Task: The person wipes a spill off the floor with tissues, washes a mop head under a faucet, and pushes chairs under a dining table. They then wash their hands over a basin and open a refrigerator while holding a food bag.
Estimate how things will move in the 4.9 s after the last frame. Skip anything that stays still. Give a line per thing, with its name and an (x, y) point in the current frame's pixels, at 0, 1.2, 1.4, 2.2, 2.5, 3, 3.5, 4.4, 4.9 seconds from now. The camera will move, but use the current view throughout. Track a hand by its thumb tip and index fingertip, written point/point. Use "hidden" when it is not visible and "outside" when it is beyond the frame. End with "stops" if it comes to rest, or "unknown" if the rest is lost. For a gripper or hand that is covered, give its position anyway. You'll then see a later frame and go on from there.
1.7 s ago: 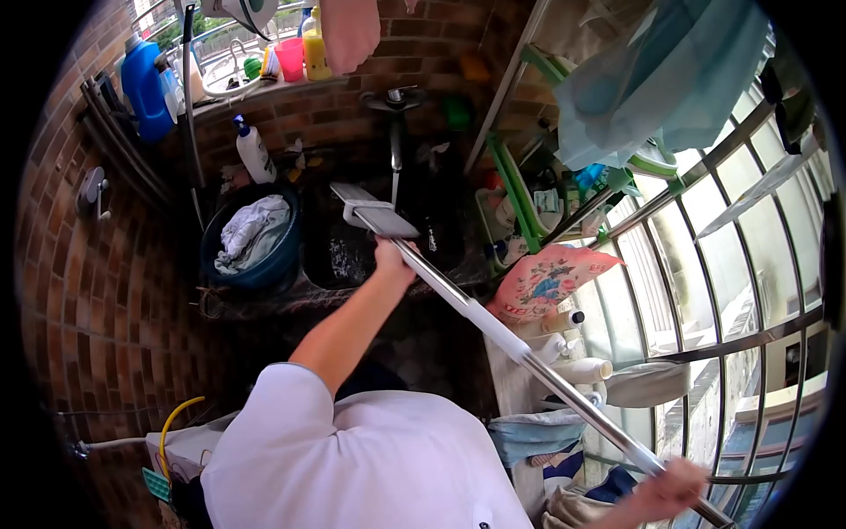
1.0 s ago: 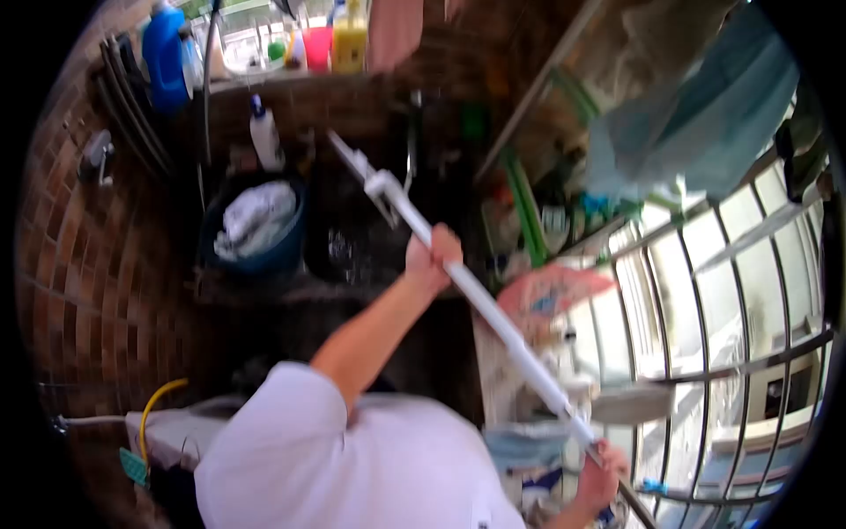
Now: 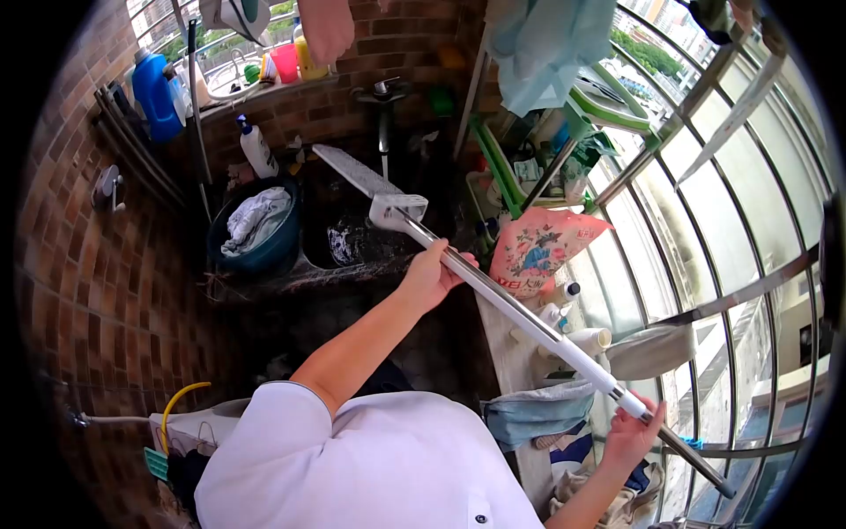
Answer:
flat mop with metal handle: (502, 298) (552, 513) outside outside outside outside outside hidden hidden
left hand: (443, 241)/(454, 252) (409, 118)/(406, 97) (436, 202)/(440, 190) (533, 514)/(522, 511) outside outside outside outside outside

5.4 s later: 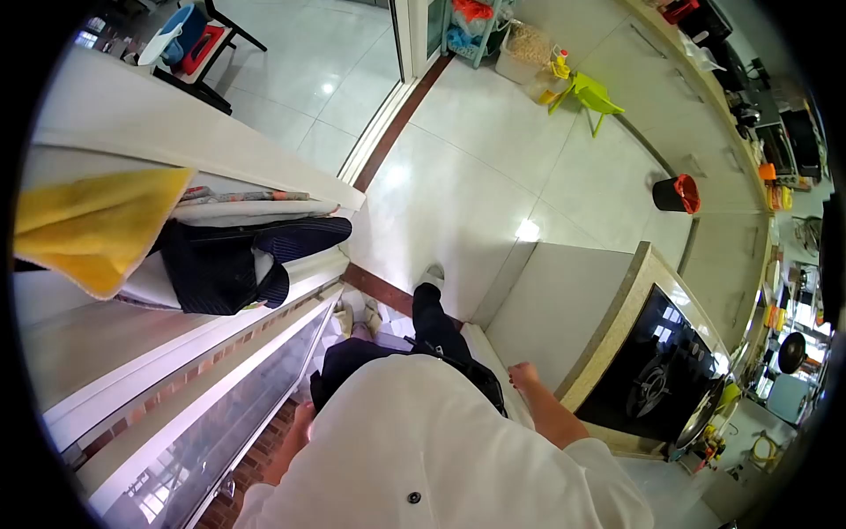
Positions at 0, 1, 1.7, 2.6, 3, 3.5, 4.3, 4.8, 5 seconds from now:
white-framed glass door with red decoration: (218, 443) (218, 443) (218, 443) (218, 443) (184, 444) (219, 445) (285, 485) (324, 500) (317, 499)
left hand: (316, 397)/(320, 400) (307, 425)/(310, 428) (278, 432)/(283, 436) (227, 491)/(229, 483) (223, 480)/(225, 476) (229, 472)/(229, 468) (387, 516)/(383, 515) (451, 491)/(441, 488) (457, 486)/(448, 481)
right hand: (506, 370)/(508, 374) (504, 357)/(506, 360) (440, 410)/(442, 411) (476, 404)/(476, 403) (479, 385)/(480, 389) (485, 211)/(494, 210) (409, 135)/(414, 136) (429, 100)/(432, 103) (455, 85)/(459, 87)

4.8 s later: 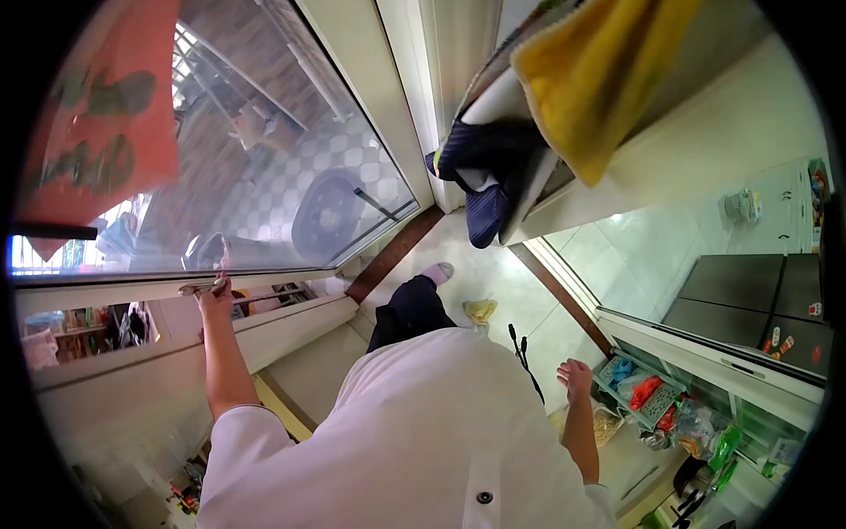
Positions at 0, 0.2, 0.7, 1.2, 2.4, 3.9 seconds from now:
white-framed glass door with red decoration: (218, 165) (221, 166) (283, 203) (304, 197) hidden hidden
left hand: (209, 284)/(212, 274) (215, 296)/(220, 286) (255, 313)/(243, 323) (381, 318)/(370, 321) (672, 208)/(664, 204) (741, 156)/(739, 160)
right hand: (569, 359)/(567, 359) (575, 381)/(573, 381) (556, 417)/(553, 420) (585, 402)/(582, 404) (733, 280)/(730, 283) (776, 139)/(775, 140)

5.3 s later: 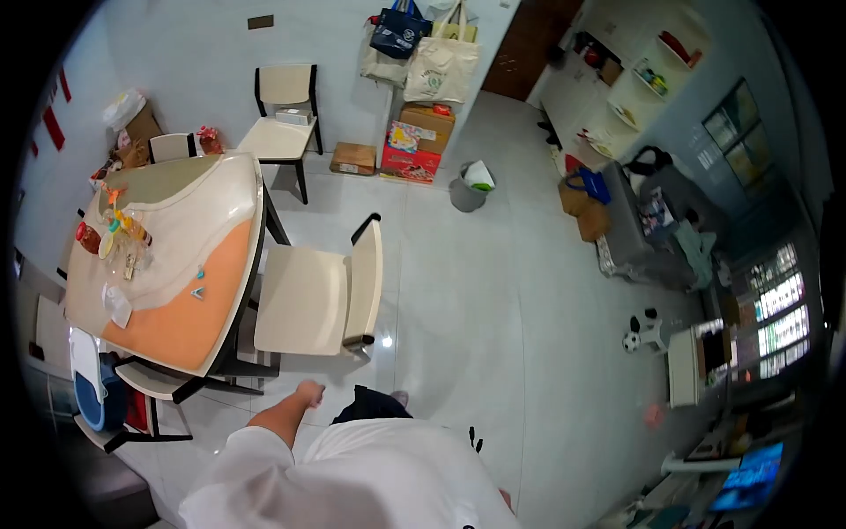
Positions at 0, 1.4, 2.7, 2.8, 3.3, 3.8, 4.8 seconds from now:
cream dining chair with black frame: (280, 130) (280, 130) (274, 121) (270, 128) (255, 133) (256, 134) (231, 147)
left hand: (322, 394)/(318, 400) (314, 142)/(317, 146) (259, 168)/(262, 172) (256, 174)/(260, 178) (195, 169)/(205, 173) (192, 155)/(200, 154) (229, 204)/(237, 216)
right hand: (479, 493)/(480, 493) (379, 67)/(379, 71) (285, 74)/(288, 74) (282, 78)/(285, 78) (267, 91)/(271, 93) (270, 93)/(272, 95) (236, 102)/(238, 104)

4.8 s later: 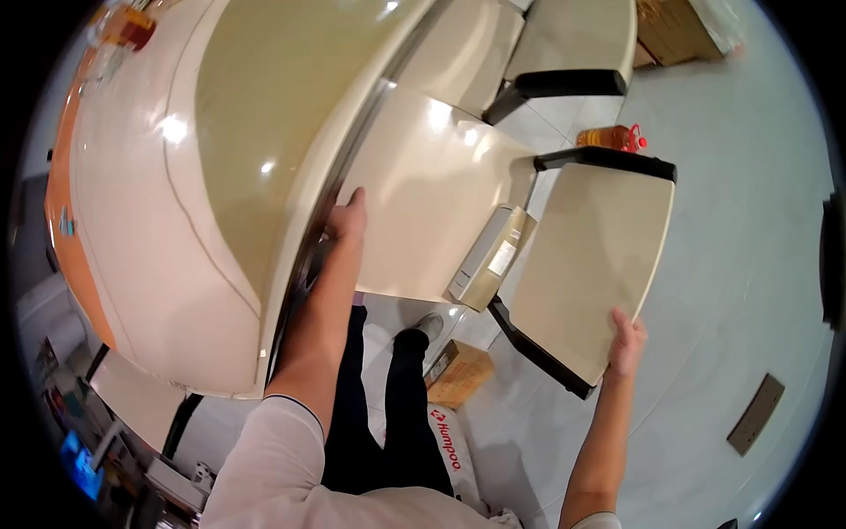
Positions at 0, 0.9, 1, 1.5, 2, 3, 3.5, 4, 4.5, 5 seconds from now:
cream dining chair with black frame: (509, 231) (503, 236) (500, 232) (471, 221) (463, 243) (482, 272) stops
slim gold and silver box: (492, 258) (492, 258) (492, 258) (492, 258) (423, 238) hidden (101, 47) (86, 75) stops
left hand: (358, 190)/(331, 201) (358, 250)/(361, 257) (356, 243)/(357, 249) (369, 257)/(377, 263) (411, 283)/(386, 250) unknown
right hand: (617, 313)/(611, 308) (608, 325)/(603, 318) (609, 319)/(604, 312) (550, 300)/(545, 293) (526, 318)/(524, 312) unknown

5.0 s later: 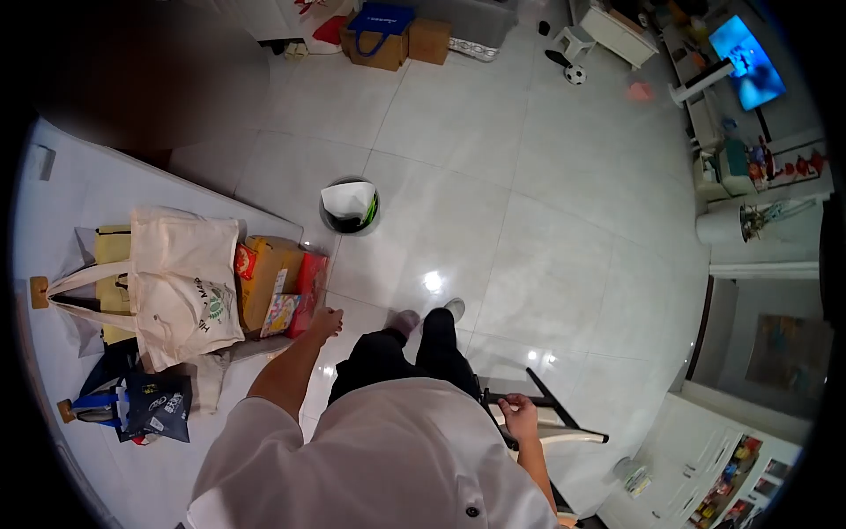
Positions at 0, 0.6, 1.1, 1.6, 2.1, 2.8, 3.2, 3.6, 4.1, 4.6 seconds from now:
gray trash bin with white and green contents: (349, 206) (349, 206) (349, 275) (328, 310) hidden hidden (336, 319) stops
left hand: (342, 313)/(341, 320) (359, 230)/(368, 238) (356, 294)/(357, 293) (356, 316)/(352, 320) (569, 233)/(566, 222) (668, 359)/(666, 357) (699, 360)/(696, 359) (700, 397)/(697, 395) (693, 428)/(691, 425) (679, 469)/(677, 466)
right hand: (501, 401)/(508, 399) (536, 374)/(538, 381) (540, 319)/(542, 322) (531, 315)/(535, 322) (546, 373)/(540, 382) (616, 385)/(605, 388) (624, 382)/(615, 381) (632, 383)/(625, 382) (638, 464)/(632, 461) (624, 482)/(626, 477)

